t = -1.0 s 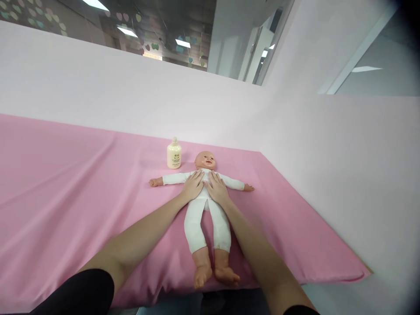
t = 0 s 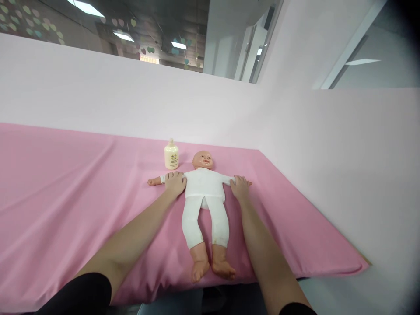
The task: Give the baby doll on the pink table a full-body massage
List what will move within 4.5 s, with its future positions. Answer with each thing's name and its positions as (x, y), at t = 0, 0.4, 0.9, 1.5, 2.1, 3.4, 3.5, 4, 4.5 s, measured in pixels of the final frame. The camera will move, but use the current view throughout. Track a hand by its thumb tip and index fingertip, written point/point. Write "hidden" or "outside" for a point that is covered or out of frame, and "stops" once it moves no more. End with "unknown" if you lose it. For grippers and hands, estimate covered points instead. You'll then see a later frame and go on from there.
left hand: (184, 177)/(183, 176) (185, 178)/(182, 175) (184, 178)/(182, 176) (186, 178)/(184, 174) (221, 207)/(223, 194) (212, 191)/(216, 191) (210, 188)/(215, 188) (198, 181)/(198, 173) (202, 185)/(206, 177)
right hand: (232, 180)/(233, 177) (210, 184)/(213, 175) (179, 230)/(171, 216) (208, 184)/(207, 176) (219, 181)/(218, 175) (209, 181)/(203, 175) (210, 180)/(205, 174) (214, 181)/(216, 174) (206, 185)/(205, 174)

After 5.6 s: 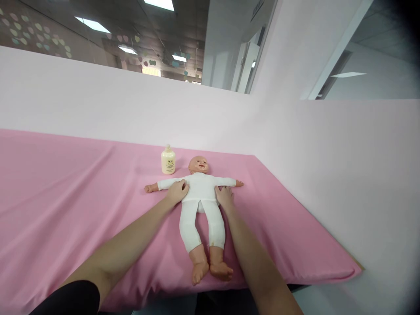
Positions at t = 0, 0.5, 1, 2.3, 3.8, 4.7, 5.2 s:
left hand: (188, 184)/(185, 189) (189, 187)/(187, 186) (192, 187)/(178, 174) (163, 171)/(144, 167) (171, 171)/(163, 164) (167, 171)/(161, 168) (191, 182)/(195, 175)
right hand: (217, 186)/(221, 187) (216, 186)/(226, 183) (224, 180)/(236, 176) unknown

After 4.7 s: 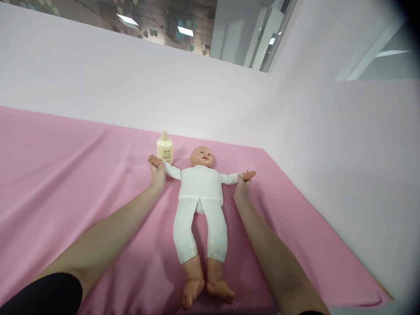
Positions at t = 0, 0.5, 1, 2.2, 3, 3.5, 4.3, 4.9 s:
left hand: (163, 163)/(156, 158) (190, 177)/(195, 170) (167, 163)/(157, 155) (164, 163)/(158, 159) (179, 168)/(177, 156) (175, 165)/(171, 155) (164, 162)/(160, 160) (188, 174)/(190, 163)
right hand: (240, 175)/(250, 170) (219, 180)/(213, 171) (235, 174)/(246, 165) (238, 175)/(248, 168) (224, 175)/(230, 163) (230, 174)/(238, 164) (238, 175)/(248, 169) (218, 179)/(218, 167)

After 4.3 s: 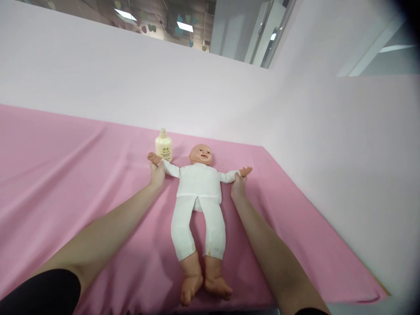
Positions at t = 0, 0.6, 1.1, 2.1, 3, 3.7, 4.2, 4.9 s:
left hand: (162, 160)/(159, 157) (187, 172)/(189, 161) (163, 161)/(160, 159) (164, 161)/(163, 159) unknown
right hand: (237, 173)/(247, 167) (217, 177)/(217, 165) (236, 172)/(245, 165) (234, 172)/(243, 166) (234, 172)/(242, 165) (220, 177)/(219, 165) (234, 172)/(244, 164) (222, 174)/(226, 164)

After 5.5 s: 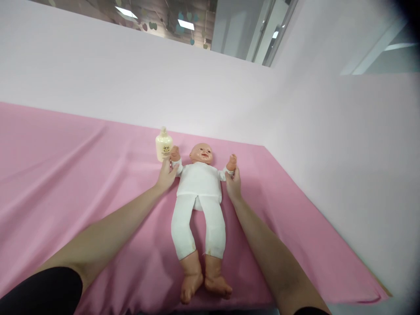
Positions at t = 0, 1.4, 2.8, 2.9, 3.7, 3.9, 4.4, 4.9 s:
left hand: (178, 164)/(176, 156) (187, 172)/(190, 162) (182, 170)/(178, 153) (182, 170)/(178, 153) (181, 168)/(181, 157) (182, 169)/(181, 156) (182, 170)/(182, 159) (182, 169)/(180, 161)
right hand: (227, 172)/(231, 162) (219, 177)/(216, 166) (222, 173)/(231, 161) (223, 173)/(232, 161) (224, 173)/(226, 163) (222, 174)/(226, 161) (223, 174)/(225, 165) (222, 174)/(224, 165)

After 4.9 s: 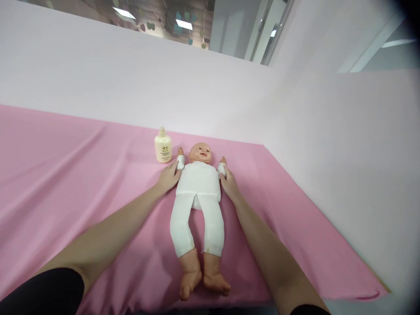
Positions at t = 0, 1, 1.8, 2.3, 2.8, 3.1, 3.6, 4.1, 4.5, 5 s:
left hand: (181, 169)/(179, 161) (187, 177)/(188, 166) (180, 169)/(180, 155) (181, 170)/(180, 160) (182, 171)/(175, 154) (189, 177)/(189, 171) (186, 158)/(183, 147) (185, 157)/(181, 146) (188, 182)/(191, 177) (186, 158)/(185, 147)
right hand: (221, 173)/(223, 164) (213, 181)/(214, 170) (223, 172)/(229, 158) (222, 172)/(226, 163) (220, 174)/(231, 160) (212, 180)/(214, 167) (217, 162)/(223, 151) (218, 162)/(224, 152) (215, 185)/(214, 172) (218, 161)/(223, 151)

